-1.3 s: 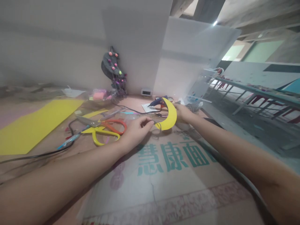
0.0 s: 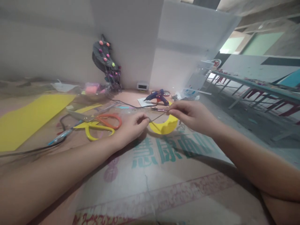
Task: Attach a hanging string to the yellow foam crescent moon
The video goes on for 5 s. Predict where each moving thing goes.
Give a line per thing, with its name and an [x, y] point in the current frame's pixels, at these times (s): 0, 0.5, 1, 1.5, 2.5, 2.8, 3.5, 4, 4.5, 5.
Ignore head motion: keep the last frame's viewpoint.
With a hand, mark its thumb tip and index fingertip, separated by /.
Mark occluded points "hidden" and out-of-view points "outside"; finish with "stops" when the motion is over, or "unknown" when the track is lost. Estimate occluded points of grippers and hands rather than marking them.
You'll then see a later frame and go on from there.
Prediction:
yellow foam crescent moon: [167, 127] [172, 129] [176, 135] [176, 126] [176, 133] [179, 127] [190, 139] [155, 144] stops
piece of grey yarn: [158, 117] [162, 117] [162, 119] [153, 120] [155, 124] [156, 122] [158, 124] [155, 119] [156, 121] [156, 124]
left hand: [149, 119]/[148, 125] [150, 122]/[150, 126] [153, 125]/[152, 129] [151, 120]/[151, 125] [153, 124]/[152, 129] [153, 122]/[153, 125] [153, 123]/[155, 122] [150, 117]/[152, 123] stops
right hand: [169, 111]/[167, 115] [176, 102]/[176, 105] [173, 104]/[174, 107] [161, 120]/[154, 118] [156, 121]/[159, 123] [158, 119]/[156, 122] [163, 130]/[158, 135] [158, 123]/[159, 125] [160, 119]/[160, 122] [171, 105]/[171, 100]

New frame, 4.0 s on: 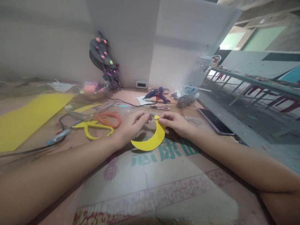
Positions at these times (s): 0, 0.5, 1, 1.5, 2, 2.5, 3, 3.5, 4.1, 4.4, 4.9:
blue hot glue gun: [157, 94] [157, 94] [157, 94] [164, 90] [171, 86] [178, 113] [175, 119] stops
piece of grey yarn: [154, 117] [155, 119] [155, 122] [156, 123] [156, 122] stops
right hand: [157, 121]/[159, 123] [159, 117]/[159, 120] [171, 102]/[170, 97] unknown

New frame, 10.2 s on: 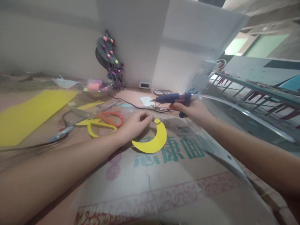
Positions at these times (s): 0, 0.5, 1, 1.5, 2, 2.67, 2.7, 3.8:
yellow foam crescent moon: [157, 143] [158, 144] [158, 143] [159, 144] [161, 152] [162, 152] stops
blue hot glue gun: [175, 99] [161, 95] stops
left hand: [155, 116]/[151, 122] [155, 117]/[151, 123] [154, 117]/[151, 123] [156, 118]/[151, 124] [158, 125]/[154, 131] stops
right hand: [172, 104]/[172, 103] [161, 98]/[161, 97] [166, 120]/[162, 110] [164, 122]/[163, 123] [164, 122]/[163, 124] [165, 121]/[164, 122] stops

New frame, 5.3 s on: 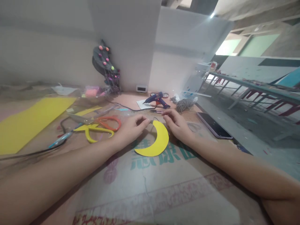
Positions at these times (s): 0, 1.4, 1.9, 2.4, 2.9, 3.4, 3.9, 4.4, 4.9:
yellow foam crescent moon: [160, 144] [160, 139] [162, 131] [161, 134] [161, 135] [161, 138] [159, 144] stops
piece of grey yarn: [156, 119] [153, 118] [157, 111] [155, 113] [155, 114] [153, 116] [152, 121] stops
left hand: [151, 120]/[149, 126] [152, 121]/[149, 126] [139, 111]/[141, 119] [145, 115]/[144, 122] [145, 114]/[141, 125] [148, 116]/[148, 121] [151, 120]/[151, 122] stops
right hand: [164, 116]/[161, 117] [160, 121]/[162, 127] [165, 114]/[165, 121] [164, 116]/[164, 123] [163, 116]/[164, 124] [162, 118]/[163, 125] [160, 122]/[162, 129] stops

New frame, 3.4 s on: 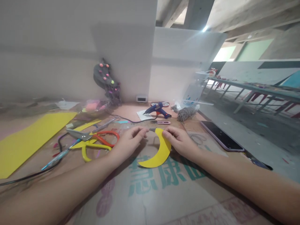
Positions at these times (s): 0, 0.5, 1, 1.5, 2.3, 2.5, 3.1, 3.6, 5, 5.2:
yellow foam crescent moon: [162, 155] [161, 162] [160, 164] [161, 163] [162, 162] [162, 164] [158, 163] [157, 159] [158, 161] [158, 161]
left hand: [148, 130]/[149, 135] [150, 134]/[151, 136] [151, 134]/[150, 137] [150, 133]/[150, 138] [150, 133]/[150, 139] [151, 134]/[150, 140] [151, 134]/[151, 140] [138, 125]/[138, 132] [149, 132]/[150, 138] [150, 133]/[150, 139]
right hand: [163, 132]/[164, 139] [160, 136]/[163, 144] [159, 138]/[161, 145] [159, 137]/[161, 144] [160, 135]/[163, 143] [160, 136]/[163, 144] [158, 138]/[161, 145] stops

